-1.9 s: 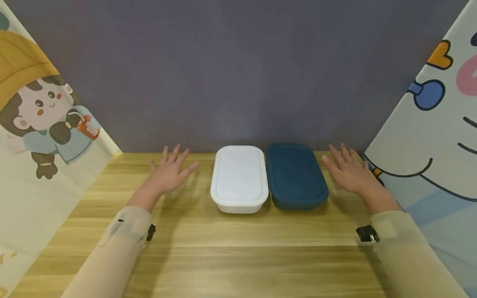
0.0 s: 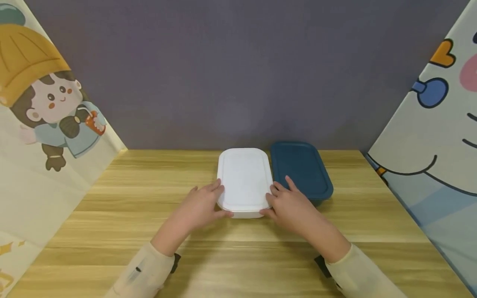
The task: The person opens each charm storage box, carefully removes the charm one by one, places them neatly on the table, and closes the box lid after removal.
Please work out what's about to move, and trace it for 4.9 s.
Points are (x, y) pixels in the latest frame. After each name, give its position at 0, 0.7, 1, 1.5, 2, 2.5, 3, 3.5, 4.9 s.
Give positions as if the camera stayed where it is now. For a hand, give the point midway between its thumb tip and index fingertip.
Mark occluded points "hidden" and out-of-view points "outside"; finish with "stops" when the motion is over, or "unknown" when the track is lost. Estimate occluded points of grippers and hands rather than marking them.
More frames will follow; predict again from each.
white box lid: (244, 179) (246, 186) (243, 179) (242, 173) (243, 171) (243, 165) (243, 150) (230, 136) (192, 161)
white storage box: (244, 193) (246, 201) (244, 194) (242, 186) (243, 183) (246, 176) stops
left hand: (229, 202) (230, 210) (227, 199) (228, 191) (230, 191) (230, 184) (228, 176) (243, 166) (175, 183)
right hand: (269, 211) (270, 220) (264, 207) (259, 196) (259, 193) (260, 186) (275, 159) (261, 160) (212, 179)

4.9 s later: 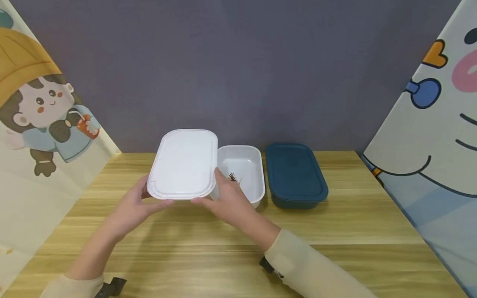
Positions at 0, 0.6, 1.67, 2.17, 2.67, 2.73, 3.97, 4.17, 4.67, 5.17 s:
white box lid: (184, 164) (159, 188) (133, 192) (126, 191) stops
left hand: (168, 187) (136, 210) (107, 216) (100, 218) (117, 182) (130, 173) (290, 193) (289, 192) (292, 186) (291, 187)
right hand: (205, 182) (177, 203) (150, 212) (143, 211) (149, 196) (156, 191) (316, 185) (317, 188) (328, 190) (327, 189)

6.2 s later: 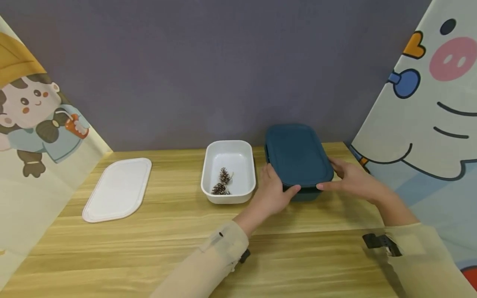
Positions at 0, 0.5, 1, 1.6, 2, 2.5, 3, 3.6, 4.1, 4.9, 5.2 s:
dark blue box lid: (299, 156) (290, 142) (278, 133) (234, 132) (223, 135) (203, 140) (179, 154) (169, 174) (166, 181) (162, 187) (162, 187)
left hand: (286, 173) (277, 162) (266, 160) (243, 136) (213, 144) (180, 151) (162, 174) (150, 198) (146, 205) (146, 211) (145, 212)
right hand: (324, 169) (315, 154) (309, 140) (262, 140) (242, 151) (228, 157) (202, 168) (185, 187) (180, 194) (179, 211) (179, 209)

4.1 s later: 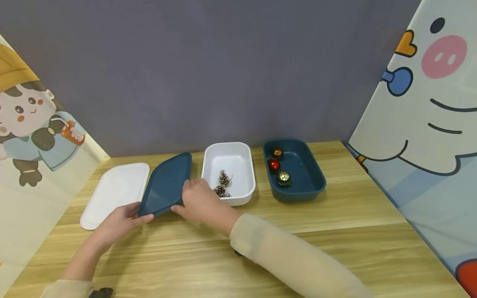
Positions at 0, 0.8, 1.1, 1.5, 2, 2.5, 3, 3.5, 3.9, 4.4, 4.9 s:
frosted pine cone charm: (227, 195) (227, 195) (227, 195) (227, 195) (227, 195) (227, 195) (227, 195) (227, 195) (230, 191) (229, 189) (231, 178)
left hand: (146, 209) (146, 215) (145, 217) (142, 220) (139, 230) (143, 228) (171, 202) (207, 186) (212, 185) stops
right hand: (180, 198) (179, 214) (180, 212) (179, 210) (180, 208) (178, 211) (192, 181) (233, 192) (234, 194) (235, 192) (237, 183)

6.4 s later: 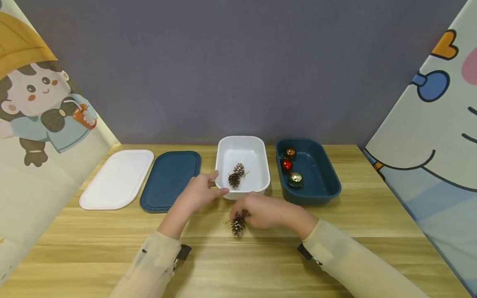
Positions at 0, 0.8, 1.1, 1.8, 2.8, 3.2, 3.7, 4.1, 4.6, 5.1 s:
frosted pine cone charm: (238, 171) (238, 171) (238, 171) (240, 170) (242, 167) (241, 158) (251, 164) (274, 187) (270, 202) (265, 224)

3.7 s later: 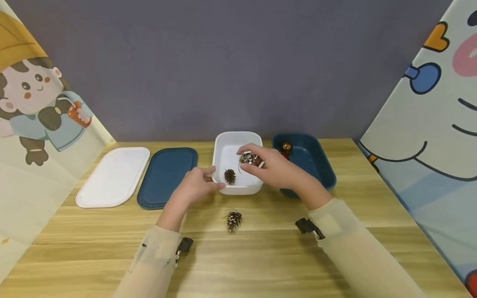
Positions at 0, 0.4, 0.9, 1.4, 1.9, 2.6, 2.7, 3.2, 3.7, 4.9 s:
frosted pine cone charm: (247, 159) (270, 182) (267, 196) (262, 219) (263, 221) stops
right hand: (240, 161) (265, 185) (269, 200) (263, 227) (264, 231) (266, 225) (268, 221) (240, 158) (231, 178) (232, 171)

